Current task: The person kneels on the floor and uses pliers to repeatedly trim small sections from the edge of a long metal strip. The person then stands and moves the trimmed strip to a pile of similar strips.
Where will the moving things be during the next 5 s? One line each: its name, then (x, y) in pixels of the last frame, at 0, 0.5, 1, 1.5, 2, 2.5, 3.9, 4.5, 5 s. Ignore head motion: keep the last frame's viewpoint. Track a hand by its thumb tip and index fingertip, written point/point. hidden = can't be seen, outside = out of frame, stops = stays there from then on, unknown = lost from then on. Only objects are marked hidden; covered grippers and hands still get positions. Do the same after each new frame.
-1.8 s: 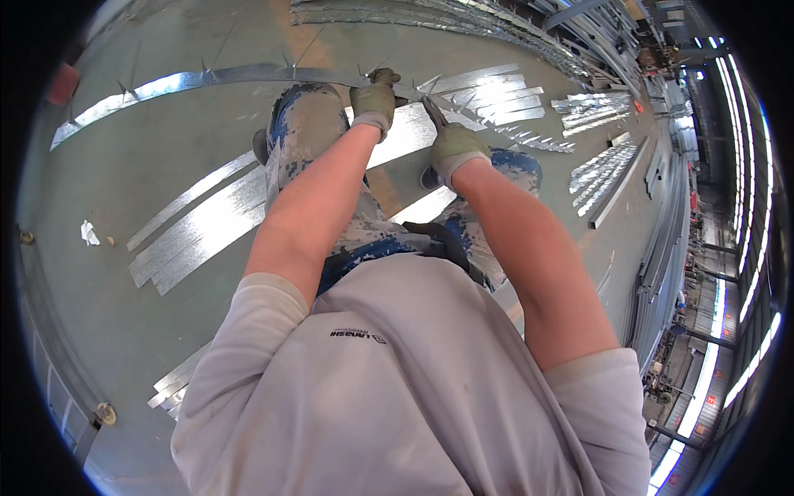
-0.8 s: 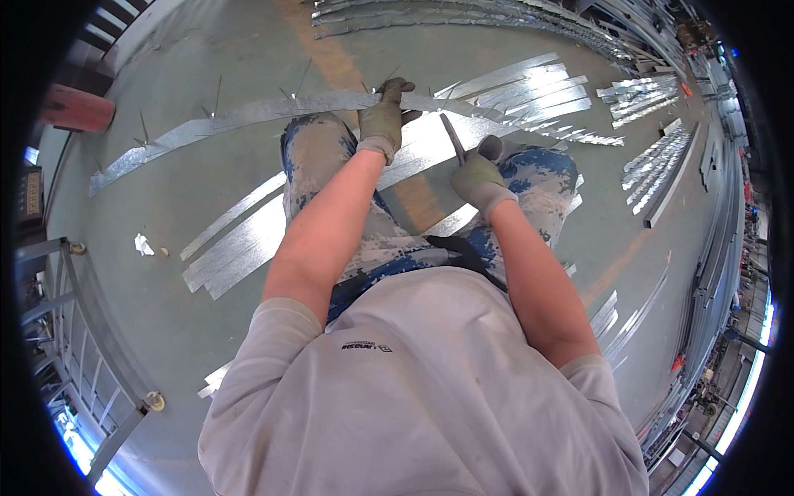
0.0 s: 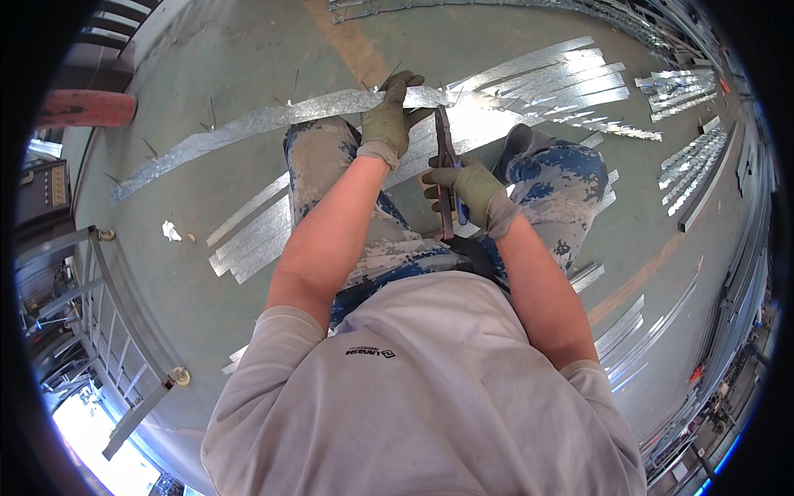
long galvanized metal strip: (422, 97) (422, 97) (426, 95) (436, 96) (439, 93) (442, 92) (422, 102) stops
long-handled pliers: (445, 161) (446, 159) (450, 154) (469, 134) (461, 132) (506, 133) (455, 163) (453, 162) (456, 154)
left hand: (410, 88)/(414, 75) (418, 101)/(413, 73) (408, 80)/(417, 72) (423, 77)/(432, 79) (430, 90)/(426, 72) (391, 80)/(403, 70) (408, 94)/(403, 80) (399, 89)/(408, 87) (403, 95)/(412, 87)
right hand: (429, 177)/(433, 169) (430, 176)/(430, 163) (437, 175)/(436, 167) (470, 169)/(483, 150) (464, 162)/(472, 160) (508, 160)/(516, 147) (443, 173)/(444, 174) (441, 176)/(437, 157) (444, 182)/(447, 157)

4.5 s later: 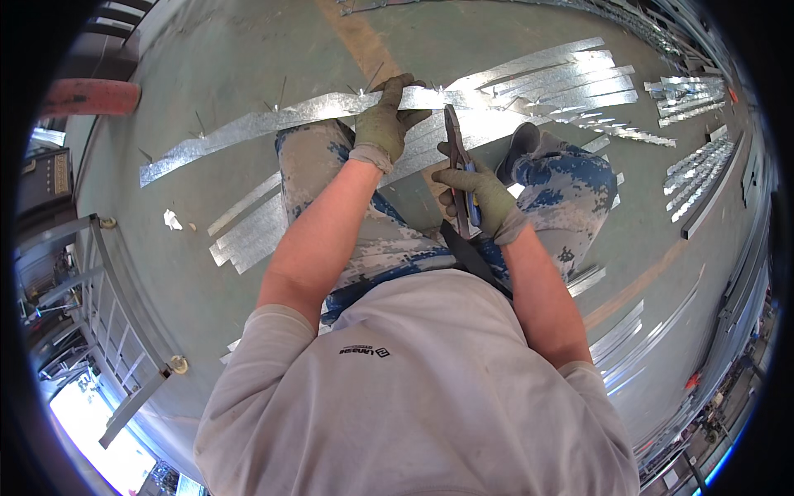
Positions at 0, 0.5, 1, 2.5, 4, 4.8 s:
long galvanized metal strip: (426, 98) (428, 98) (441, 89) (419, 96) (434, 98) (436, 101)
long-handled pliers: (458, 161) (461, 152) (471, 122) (454, 162) (468, 149) (466, 139)
left hand: (405, 84)/(413, 82) (409, 91)/(418, 82) (420, 66)/(425, 69) (370, 70)/(394, 77) (400, 75)/(411, 80) (352, 84)/(365, 75)
right hand: (445, 176)/(442, 155) (448, 180)/(451, 155) (476, 156)/(495, 140) (443, 177)/(443, 175) (462, 170)/(470, 163) (466, 166)/(473, 162)

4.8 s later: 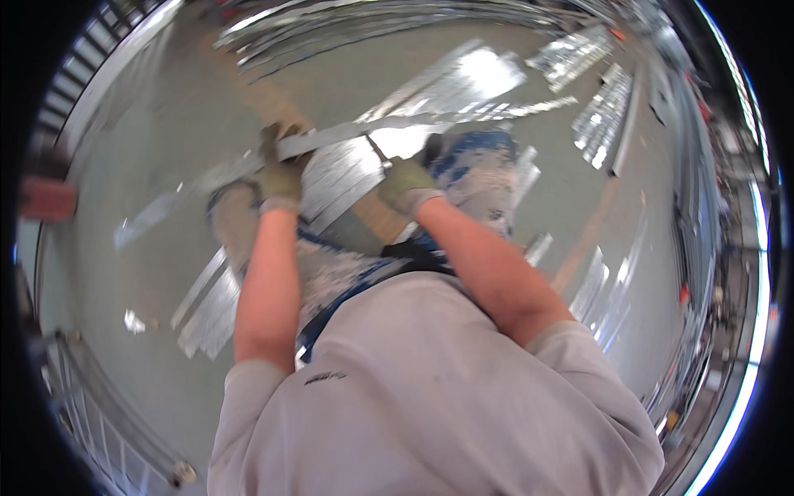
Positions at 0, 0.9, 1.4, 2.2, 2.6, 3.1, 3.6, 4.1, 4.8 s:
long-handled pliers: (381, 157) (409, 155) (384, 180) (381, 176) (378, 177) (380, 175) (383, 170) (387, 147) (381, 143)
left hand: (275, 134)/(283, 125) (308, 130)/(320, 126) (325, 133)/(323, 119) (318, 126)/(327, 121) (332, 148)/(328, 124) (324, 137)/(327, 121) (324, 142)/(327, 121) (334, 125)/(334, 113) (315, 119)/(319, 114)
right hand: (387, 180)/(393, 176) (410, 177)/(414, 169) (376, 194)/(377, 189) (369, 191)/(371, 185) (366, 192)/(368, 188) (369, 188)/(366, 184) (377, 191)/(378, 186) (393, 171)/(402, 155) (395, 168)/(395, 147)

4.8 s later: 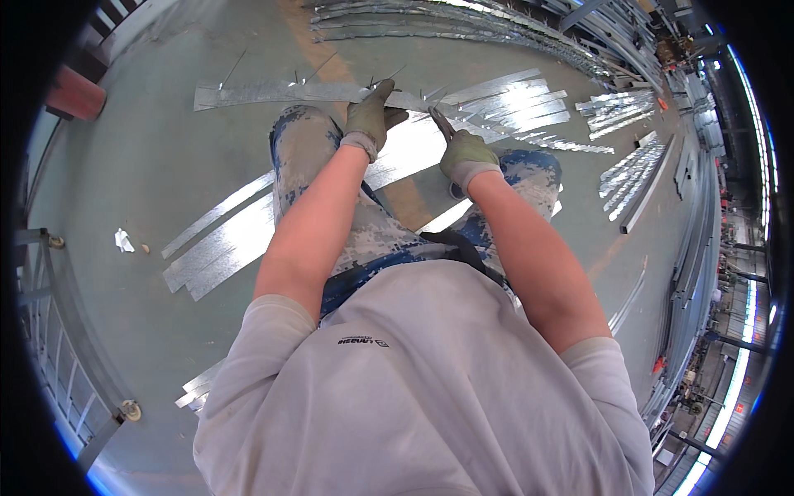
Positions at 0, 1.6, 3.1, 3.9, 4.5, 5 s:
long-handled pliers: (447, 130) (425, 154) (425, 169) (408, 157) (411, 152) (422, 120)
left hand: (392, 88)/(395, 85) (380, 83)/(392, 94) (364, 98)/(372, 95) (368, 108)/(376, 93) (384, 112)/(380, 91) (386, 80)/(392, 87)
right hand: (455, 157)/(457, 138) (410, 169)/(406, 164) (415, 185)/(414, 184) (396, 171)/(393, 171) (404, 171)/(407, 169) (435, 153)/(424, 114)

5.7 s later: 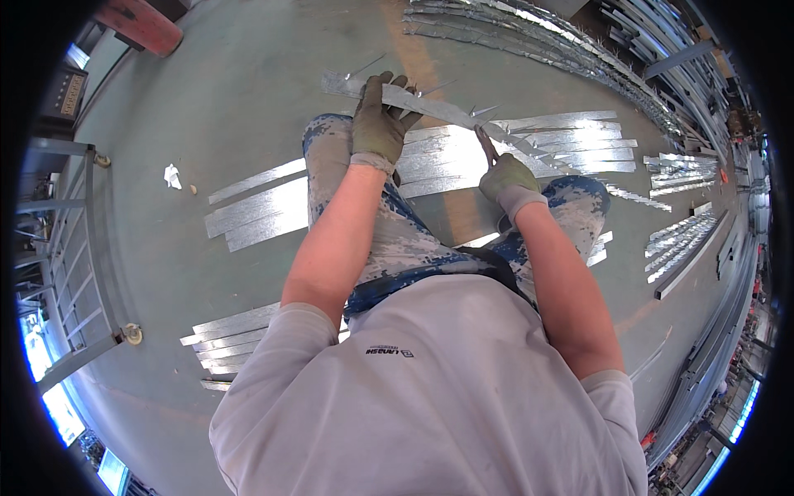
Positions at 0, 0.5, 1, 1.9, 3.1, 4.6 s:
long galvanized metal strip: (462, 118) (477, 127) (481, 128) (481, 131) (551, 148) (522, 135)
long-handled pliers: (490, 151) (487, 166) (463, 177) (471, 165) (520, 177) (496, 179)
left hand: (372, 78)/(389, 75) (370, 72)/(394, 79) (366, 71)/(396, 78) (391, 77)/(410, 83) (466, 140)/(469, 105) (470, 109)/(478, 113)
right hand: (488, 176)/(496, 168) (484, 199)/(492, 194) (449, 189)/(448, 187) (471, 190)/(476, 179) (510, 198)/(511, 196) (485, 183)/(481, 177)

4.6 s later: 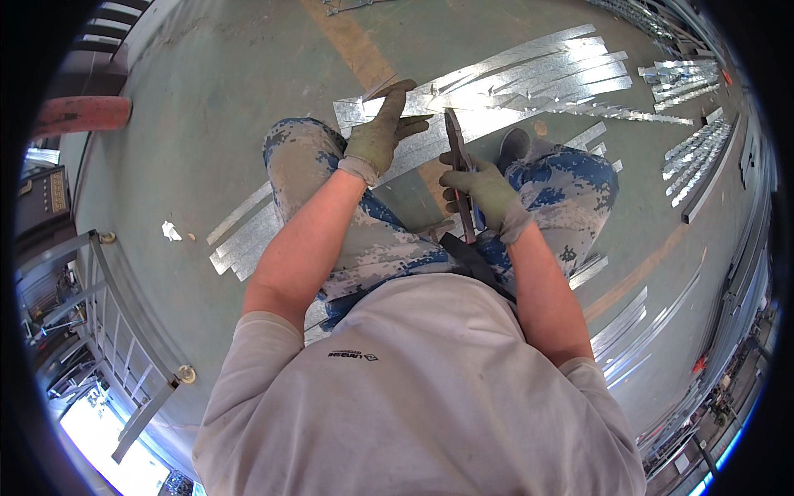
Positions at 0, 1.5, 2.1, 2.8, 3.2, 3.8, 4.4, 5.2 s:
long galvanized metal strip: (478, 102) (483, 114) (486, 110) (485, 107) (488, 106) (487, 105) (503, 113) (498, 105)
long-handled pliers: (459, 164) (474, 129) (471, 148) (447, 165) (446, 166) (449, 155) (463, 140) (416, 169)
left hand: (402, 95)/(418, 90) (368, 76)/(391, 82) (369, 89)/(381, 95) (362, 92)/(374, 92) (367, 92)/(375, 92) (372, 92)/(384, 93) (383, 84)/(396, 95) (392, 104)/(386, 87)
right hand: (444, 176)/(444, 163) (487, 163)/(464, 105) (474, 174)/(485, 162) (434, 181)/(435, 178) (430, 185)/(430, 172) (434, 182)/(441, 172) (466, 175)/(469, 129) (406, 199)/(407, 183)

